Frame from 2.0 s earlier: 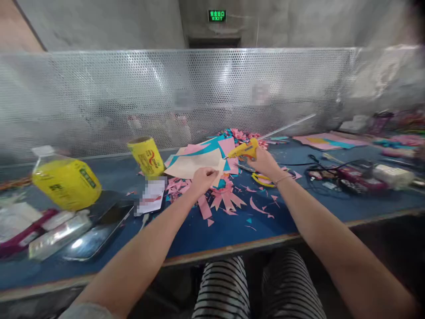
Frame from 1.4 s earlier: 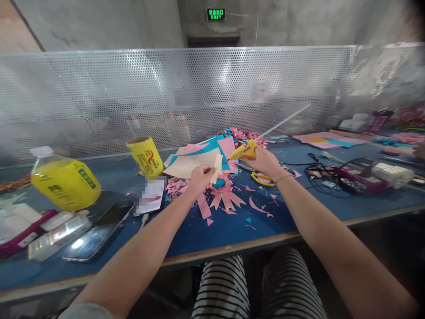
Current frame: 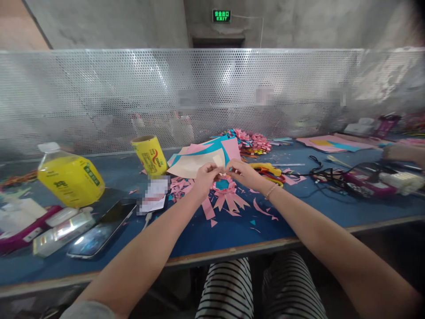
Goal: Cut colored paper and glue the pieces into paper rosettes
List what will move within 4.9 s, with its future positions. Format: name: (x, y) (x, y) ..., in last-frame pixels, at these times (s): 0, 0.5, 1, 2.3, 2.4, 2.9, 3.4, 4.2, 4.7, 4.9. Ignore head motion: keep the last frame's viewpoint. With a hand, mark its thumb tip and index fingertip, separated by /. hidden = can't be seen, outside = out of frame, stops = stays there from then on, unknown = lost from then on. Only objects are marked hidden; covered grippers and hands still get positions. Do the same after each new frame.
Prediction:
small cream paper strip: (220, 165) (224, 165) (225, 164) (231, 165) (231, 165) (232, 167) (232, 166) (228, 163) stops
left hand: (224, 168)/(219, 171) (221, 172)/(223, 172) (222, 172)/(225, 172) (229, 172)/(225, 174) (229, 172)/(225, 175) (229, 173)/(227, 176) (229, 173)/(225, 175) (227, 170)/(223, 173) stops
right hand: (228, 173)/(226, 174) (226, 170)/(231, 173) (227, 169)/(232, 172) (230, 163)/(232, 164) (230, 163)/(232, 164) (231, 162)/(234, 163) (232, 162)/(236, 162) (263, 149)/(259, 150) (262, 154)/(262, 155) (265, 152)/(265, 156)

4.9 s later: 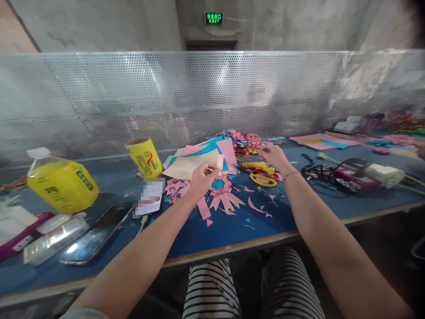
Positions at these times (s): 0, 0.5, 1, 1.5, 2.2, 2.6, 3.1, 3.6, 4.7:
yellow hot glue gun: (258, 167) (257, 165) (253, 157) (246, 145) (244, 146) (245, 145) (244, 146) (245, 145) hidden
right hand: (259, 152)/(259, 156) (256, 166)/(263, 168) unknown

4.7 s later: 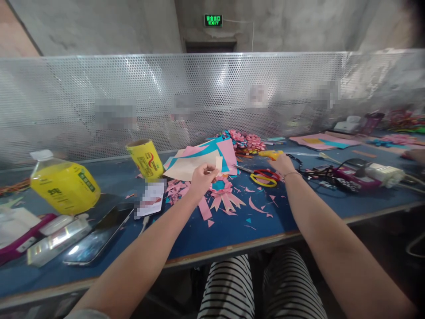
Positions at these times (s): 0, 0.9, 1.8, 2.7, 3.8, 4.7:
small cream paper strip: (219, 163) (219, 164) (221, 164) (237, 157) (234, 164) (231, 161)
pink paper rosette with blue center: (220, 188) (220, 188) (220, 188) (219, 186) (221, 176) (226, 179)
left hand: (219, 170)/(216, 172) (221, 170)/(217, 173) (224, 170)/(219, 174) (213, 181)/(209, 184) (216, 173)/(214, 169) (222, 175)/(223, 171)

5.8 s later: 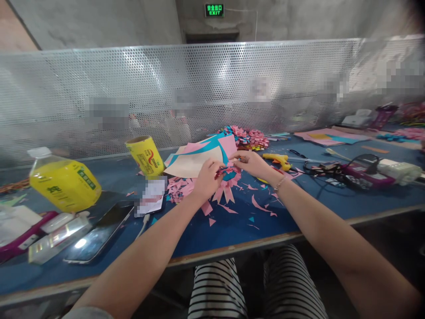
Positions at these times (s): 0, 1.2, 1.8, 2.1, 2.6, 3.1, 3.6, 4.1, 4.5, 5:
pink paper rosette with blue center: (228, 176) (228, 176) (227, 175) (226, 172) (227, 172) (225, 170) (221, 162) (222, 163) (223, 164) (229, 158)
left hand: (225, 172)/(226, 168) (222, 172)/(222, 170) (220, 172)/(220, 172) (217, 173)/(221, 174) (217, 171)/(221, 174) (217, 171)/(220, 174) (216, 163)/(209, 164) (213, 157)/(211, 161) (212, 160)/(212, 155) (205, 170)/(208, 163)
right hand: (233, 163)/(228, 161) (232, 164)/(228, 163) (240, 154)/(228, 159) (246, 156)/(233, 171) (237, 167)/(234, 179) (236, 166)/(231, 173) (229, 168)/(228, 152) (231, 166)/(235, 164) (233, 167)/(237, 166) (236, 161)/(238, 162)

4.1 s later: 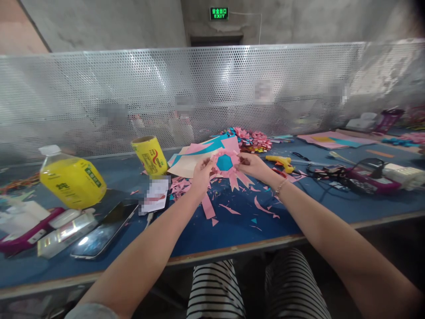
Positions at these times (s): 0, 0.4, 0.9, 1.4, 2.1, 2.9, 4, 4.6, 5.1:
pink paper rosette with blue center: (225, 164) (226, 165) (232, 159) (231, 187) stops
large cream paper sheet: (189, 165) (189, 165) (189, 165) (200, 163) (203, 160) (202, 159) (202, 163) (204, 162) (202, 165)
left hand: (217, 158)/(215, 161) (216, 160)/(215, 155) (208, 170)/(211, 163) (211, 178)/(212, 179) (201, 174)/(207, 165) (208, 169)/(212, 167) (203, 163)/(198, 164) (205, 164)/(207, 167) (205, 164)/(210, 168)
right hand: (235, 167)/(238, 165) (236, 168)/(240, 167) (239, 162)/(241, 163) (245, 184)/(256, 185) (241, 173)/(228, 168) (239, 177)/(229, 177) (240, 177)/(226, 174) (240, 178)/(226, 175) (236, 173)/(228, 173)

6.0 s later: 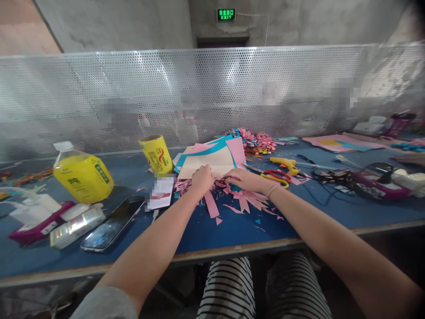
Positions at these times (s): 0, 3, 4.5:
large cream paper sheet: (207, 163) (209, 156) (189, 130)
left hand: (209, 174)/(212, 171) (215, 166)/(210, 157) (203, 150)/(202, 150)

